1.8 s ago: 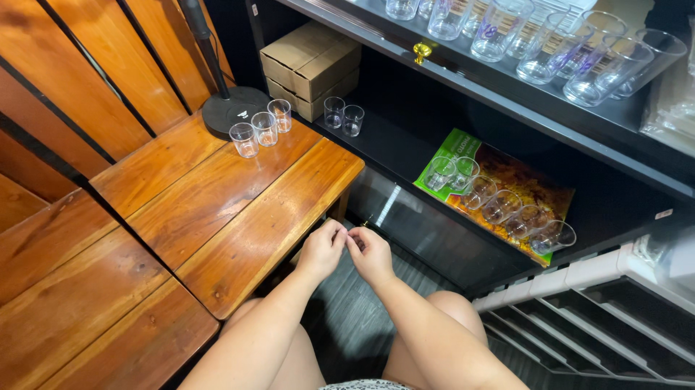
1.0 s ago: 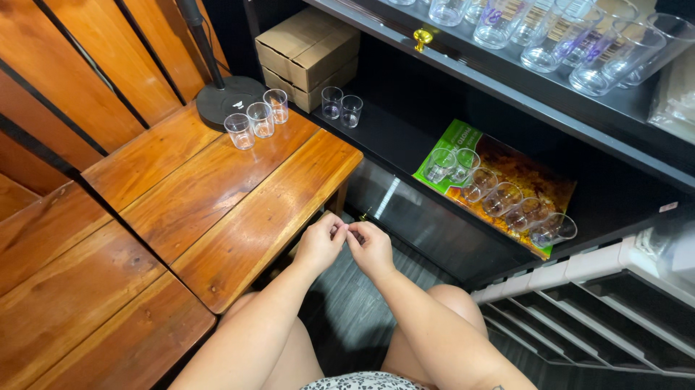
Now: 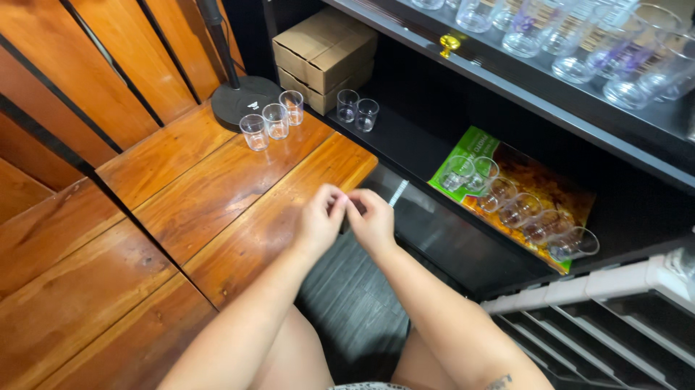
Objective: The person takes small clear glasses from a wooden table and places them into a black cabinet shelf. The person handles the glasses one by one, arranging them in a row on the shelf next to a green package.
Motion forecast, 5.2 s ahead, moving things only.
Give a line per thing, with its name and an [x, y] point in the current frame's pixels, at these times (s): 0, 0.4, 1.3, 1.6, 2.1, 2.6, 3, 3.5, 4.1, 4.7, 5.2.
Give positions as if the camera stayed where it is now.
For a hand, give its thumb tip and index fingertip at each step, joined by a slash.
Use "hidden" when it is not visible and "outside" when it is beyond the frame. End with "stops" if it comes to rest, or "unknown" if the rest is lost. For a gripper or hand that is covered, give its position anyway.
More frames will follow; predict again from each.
small clear glass: [254, 132] [254, 132] [251, 137] [269, 149] [350, 143] [381, 128] [380, 128] [380, 128] [385, 130] stops
left hand: [344, 199]/[343, 198] [254, 144]/[229, 129] [260, 149]/[240, 129] [280, 162]/[258, 143] [358, 155]/[339, 141] [381, 136]/[372, 123] [382, 137]/[371, 126] [379, 140]/[369, 125] [375, 147]/[368, 130] [374, 209]/[368, 196] [364, 228]/[365, 223]
right hand: [345, 200]/[343, 197] [279, 162]/[279, 147] [260, 153]/[265, 135] [278, 169]/[285, 148] [351, 159]/[362, 143] [376, 138]/[387, 131] [377, 139]/[388, 133] [376, 142]/[387, 132] [379, 155]/[393, 140] [367, 213]/[374, 193] [375, 217]/[378, 212]

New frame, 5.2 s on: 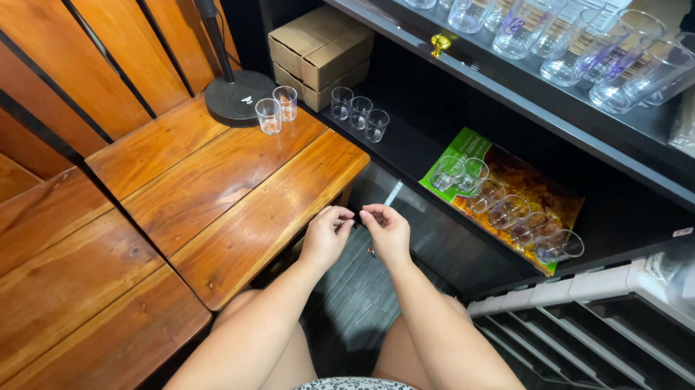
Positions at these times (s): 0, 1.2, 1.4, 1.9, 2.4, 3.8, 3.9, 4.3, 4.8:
left hand: [351, 221]/[353, 216] [346, 210]/[344, 242] [346, 216]/[344, 239] [344, 227]/[357, 240] [347, 237]/[358, 253] stops
right hand: [362, 211]/[365, 206] [364, 210]/[356, 233] [367, 223]/[359, 244] [371, 231]/[363, 190] [357, 230]/[341, 222] [364, 232]/[346, 222] stops

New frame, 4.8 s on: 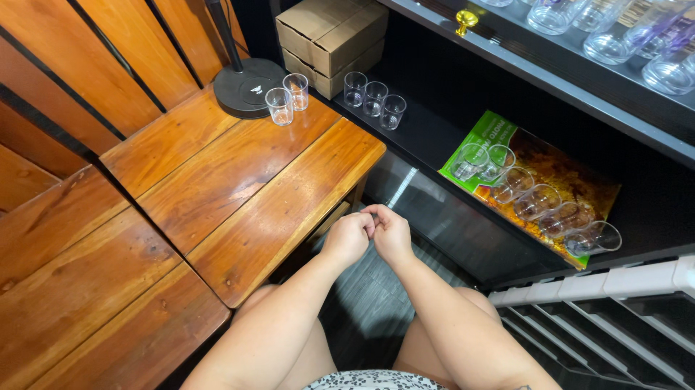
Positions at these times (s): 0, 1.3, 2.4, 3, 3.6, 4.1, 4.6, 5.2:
small clear glass: [280, 106] [280, 106] [278, 104] [328, 117] [410, 123] stops
left hand: [360, 227]/[371, 240] [280, 126]/[268, 118] [285, 121]/[272, 106] [328, 133]/[316, 116] [397, 145]/[398, 124] [401, 140]/[401, 122] stops
right hand: [380, 224]/[359, 212] [300, 130]/[303, 120] [284, 123]/[291, 107] [328, 134]/[339, 120] [402, 141]/[419, 126] stops

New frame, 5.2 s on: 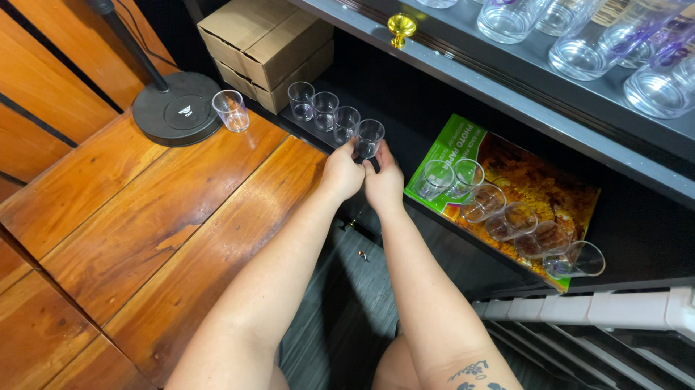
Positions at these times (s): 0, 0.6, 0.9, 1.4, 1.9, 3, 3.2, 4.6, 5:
small clear glass: [230, 110] [230, 110] [230, 110] [230, 110] [230, 110] [230, 110] [230, 110] [236, 110] [253, 116]
left hand: [362, 164]/[356, 136] [365, 168]/[358, 139] [342, 184]/[341, 155] [312, 208]/[314, 189] [304, 210]/[303, 207] [298, 208]/[294, 217] [300, 208]/[295, 210] [241, 122]/[226, 107] [260, 130]/[243, 109]
right hand: [365, 161]/[383, 139] [366, 164]/[387, 146] [347, 178]/[353, 157] [317, 210]/[314, 195] [310, 206]/[310, 200] [317, 203]/[314, 199] [319, 206]/[313, 201] [242, 127]/[248, 109] [260, 132]/[269, 115]

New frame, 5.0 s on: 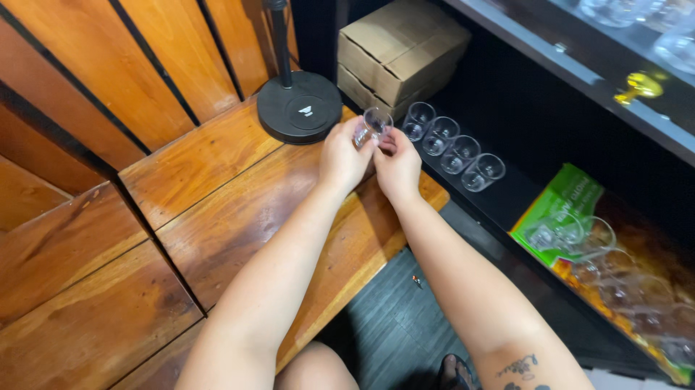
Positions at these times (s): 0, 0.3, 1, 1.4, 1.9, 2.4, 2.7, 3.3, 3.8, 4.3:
small clear glass: [374, 127] [435, 160] [505, 200] [509, 199] [506, 194] stops
left hand: [376, 142]/[363, 118] [436, 180]/[425, 150] [497, 215]/[487, 189] [504, 213]/[490, 189] [503, 209]/[492, 187] [498, 206]/[490, 186] [497, 206]/[491, 186] [485, 206]/[486, 192] [405, 215]/[406, 243] [413, 223]/[414, 214]
right hand: [371, 142]/[383, 127] [430, 178]/[447, 161] [491, 219]/[517, 201] [493, 218]/[517, 199] [491, 218]/[518, 198] [489, 217]/[515, 198] [489, 216]/[515, 198] [487, 218]/[510, 198] [480, 221]/[453, 251] [455, 227]/[442, 214]

